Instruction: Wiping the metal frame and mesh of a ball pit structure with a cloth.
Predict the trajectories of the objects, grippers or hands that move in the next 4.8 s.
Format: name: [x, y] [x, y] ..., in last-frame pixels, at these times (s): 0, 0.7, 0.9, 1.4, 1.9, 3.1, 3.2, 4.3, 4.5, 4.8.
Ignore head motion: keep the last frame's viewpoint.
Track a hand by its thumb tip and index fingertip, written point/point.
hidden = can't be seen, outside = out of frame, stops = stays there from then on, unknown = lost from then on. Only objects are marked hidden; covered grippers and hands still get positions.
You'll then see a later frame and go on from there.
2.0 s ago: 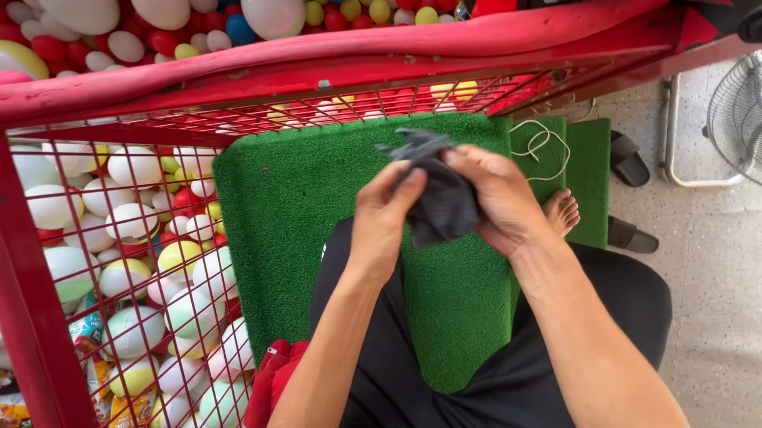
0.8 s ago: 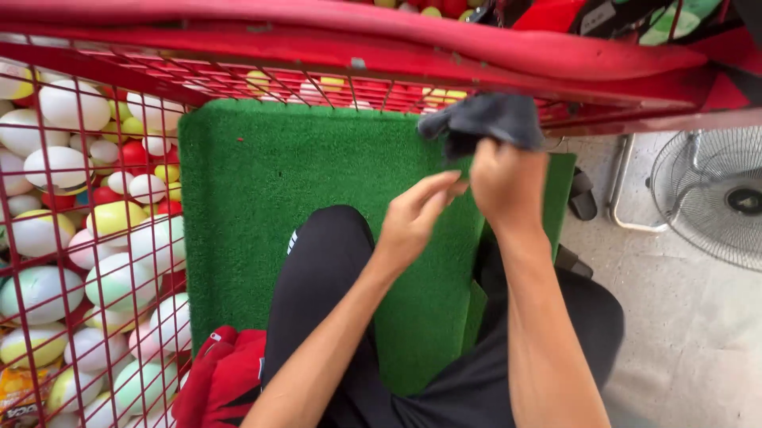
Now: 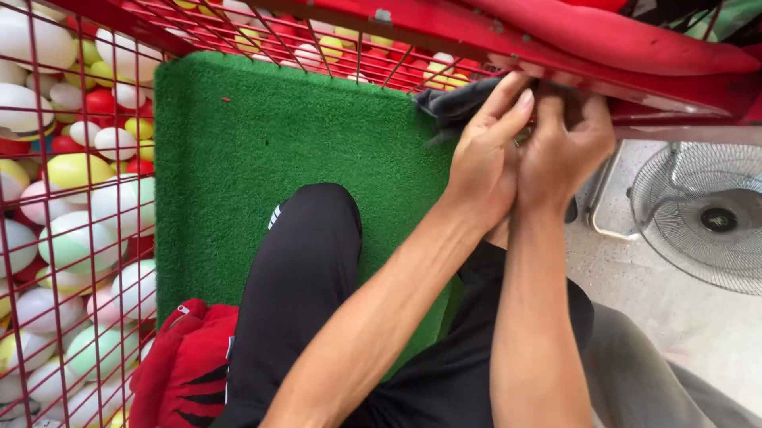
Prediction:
dark grey cloth: [464, 101] [490, 86] [480, 80] [458, 88] [484, 84] [598, 116] [603, 113] [486, 98] [488, 108] [523, 96]
left hand: [528, 100]/[537, 67] [481, 98]/[499, 87] [506, 95]/[482, 86] [484, 117]/[475, 97] [456, 76]/[463, 52] [570, 114]/[587, 84] [570, 108]/[585, 88] [478, 105]/[488, 97] [487, 153]/[499, 141] [526, 135]/[544, 111]
right hand: [550, 91]/[552, 87] [528, 112]/[556, 63] [527, 126]/[543, 77] [517, 122]/[526, 48] [534, 151]/[521, 138] [559, 153]/[555, 131] [563, 152]/[554, 133] [523, 148]/[509, 132] [509, 171]/[506, 157] [519, 172]/[510, 154]

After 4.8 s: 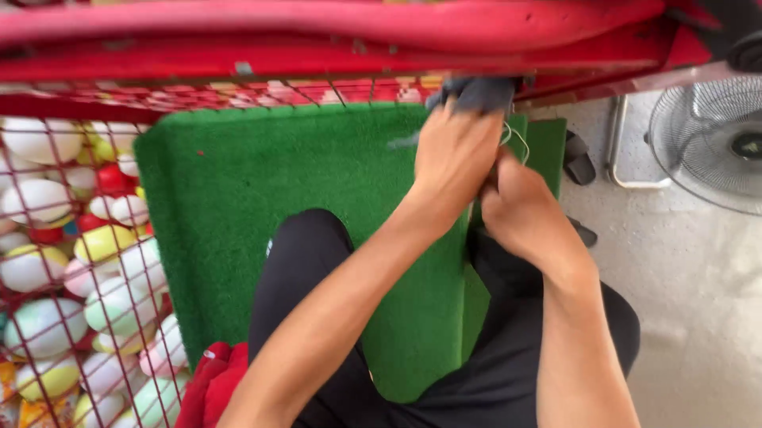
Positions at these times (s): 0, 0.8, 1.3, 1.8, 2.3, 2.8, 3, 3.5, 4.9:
dark grey cloth: [479, 94] [448, 111] [434, 139] [433, 112] [431, 103] [428, 108] [436, 109] [402, 95] [385, 96]
left hand: [492, 132]/[503, 104] [466, 113]/[466, 93] [440, 151]/[442, 119] [445, 139]/[454, 112] [482, 105]/[483, 98] [487, 120]/[485, 108] [456, 137]/[459, 115] [430, 121]/[433, 94] [395, 150]/[397, 112]
right hand: [490, 173]/[479, 154] [503, 167]/[493, 124] [498, 168]/[483, 124] [508, 173]/[510, 120] [508, 169]/[508, 108] [500, 154]/[496, 108] [497, 167]/[489, 118] [489, 165]/[481, 118] [500, 166]/[483, 128]

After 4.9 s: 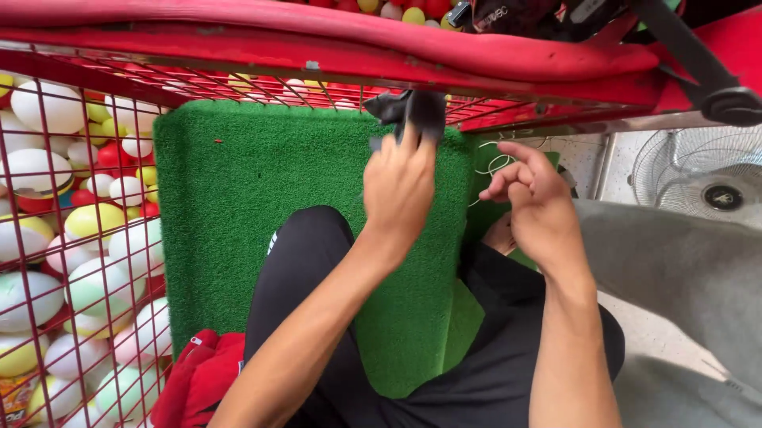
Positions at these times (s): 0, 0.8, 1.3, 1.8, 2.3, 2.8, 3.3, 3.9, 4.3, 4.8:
dark grey cloth: [414, 111] [451, 140] [344, 105] [375, 115] [380, 124] [372, 173] [379, 119] [357, 117] [395, 118] [381, 117]
left hand: [417, 161]/[424, 127] [440, 123]/[434, 86] [402, 117]/[405, 85] [416, 130]/[427, 91] [422, 114]/[427, 73] [346, 179]/[365, 121] [382, 111]/[395, 86] [385, 124]/[357, 73] [365, 104]/[361, 100] [361, 98]/[357, 100]
right hand: [514, 186]/[501, 149] [513, 189]/[500, 150] [479, 178]/[457, 147] [463, 181]/[441, 151] [448, 171]/[434, 147] [400, 185]/[390, 178] [421, 156]/[414, 127] [395, 98]/[400, 105] [392, 165]/[407, 168] [395, 182]/[409, 191]

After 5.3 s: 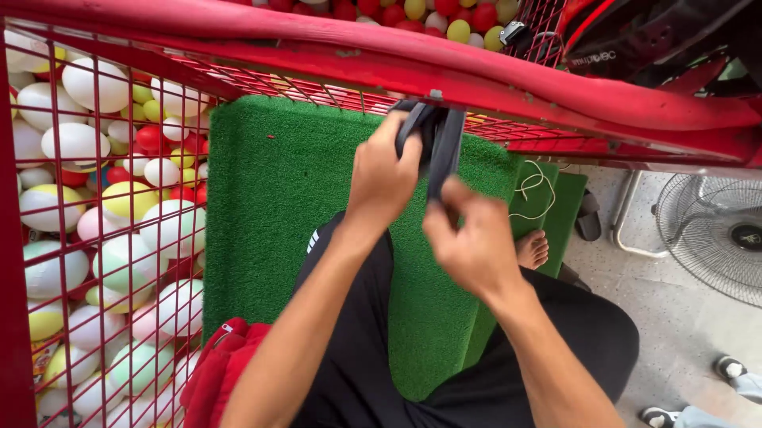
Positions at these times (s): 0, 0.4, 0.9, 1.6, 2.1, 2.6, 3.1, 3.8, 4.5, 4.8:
dark grey cloth: [436, 136] [351, 239] [308, 241] [291, 264] [425, 217] [355, 206] [354, 176] [377, 97] [401, 125] [378, 119]
left hand: [410, 135]/[410, 137] [302, 302]/[300, 301] [284, 222]/[285, 202] [274, 217]/[262, 185] [227, 164]/[208, 116] [209, 130]/[209, 108] outside outside [225, 48]/[244, 41] [373, 194]/[375, 182]
right hand: [432, 202]/[444, 208] [441, 136]/[449, 114] [297, 273]/[303, 241] [291, 269]/[276, 231] [399, 217]/[397, 188] [372, 200]/[371, 195] [422, 162]/[404, 141] [397, 84]/[397, 71] [425, 122]/[417, 107] [407, 129]/[410, 120]

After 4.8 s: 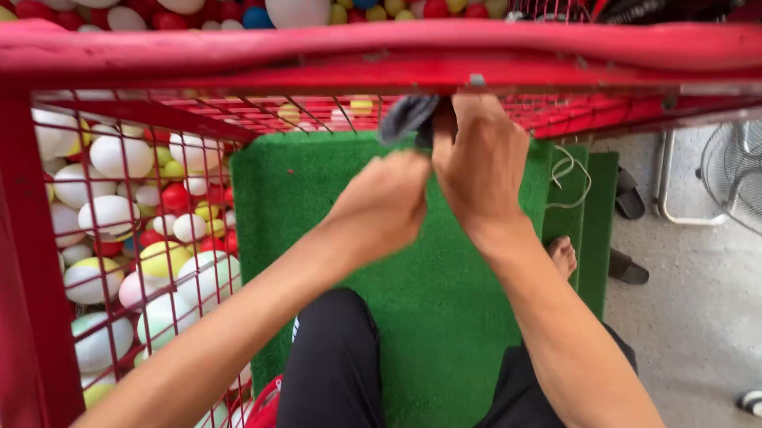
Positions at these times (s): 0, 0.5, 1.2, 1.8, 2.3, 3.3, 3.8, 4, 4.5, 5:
dark grey cloth: [414, 117] [417, 136] [421, 106] [414, 111] [418, 182] [336, 97] [354, 111] [381, 152] [378, 98] [403, 96]
left hand: [420, 196]/[420, 183] [405, 154]/[402, 120] [397, 87]/[395, 77] [442, 96]/[427, 83] [408, 202]/[412, 169] [366, 115]/[370, 85] [370, 156]/[370, 152] [388, 189]/[396, 175] [387, 133]/[391, 118] [396, 105]/[405, 98]
right hand: [446, 121]/[450, 111] [430, 186]/[434, 161] [493, 211]/[490, 157] [494, 214]/[490, 161] [448, 190]/[446, 137] [475, 198]/[467, 174] [488, 207]/[474, 176] [487, 213]/[471, 183] [480, 230]/[463, 200] [474, 244]/[455, 216]

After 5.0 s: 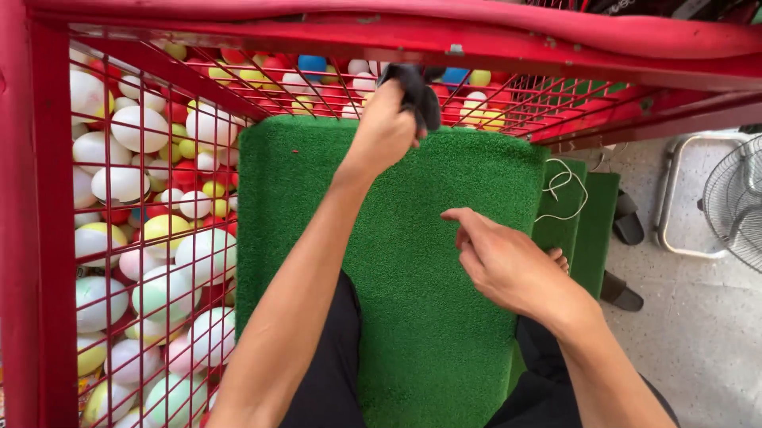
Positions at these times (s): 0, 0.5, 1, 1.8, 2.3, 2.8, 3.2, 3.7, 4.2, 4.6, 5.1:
dark grey cloth: [413, 95] [385, 117] [353, 103] [348, 89] [362, 100] [371, 102] [361, 122] [326, 95] [321, 75] [302, 115] [307, 73]
left hand: [406, 104]/[416, 98] [369, 150]/[391, 114] [349, 118]/[358, 65] [364, 105]/[369, 68] [365, 129]/[378, 84] [363, 100]/[362, 79] [358, 134]/[374, 101] [313, 98]/[316, 73] [319, 90]/[320, 49] [303, 142]/[289, 93] [294, 69]/[304, 62]
right hand: [465, 244]/[451, 215] [462, 242]/[448, 214] [461, 243]/[448, 214] [464, 244]/[451, 218] [472, 251]/[456, 217] [471, 247]/[456, 219] [468, 250]/[457, 226] [470, 255]/[458, 227] [469, 260]/[454, 238] [472, 254]/[458, 228] [462, 245]/[447, 220]

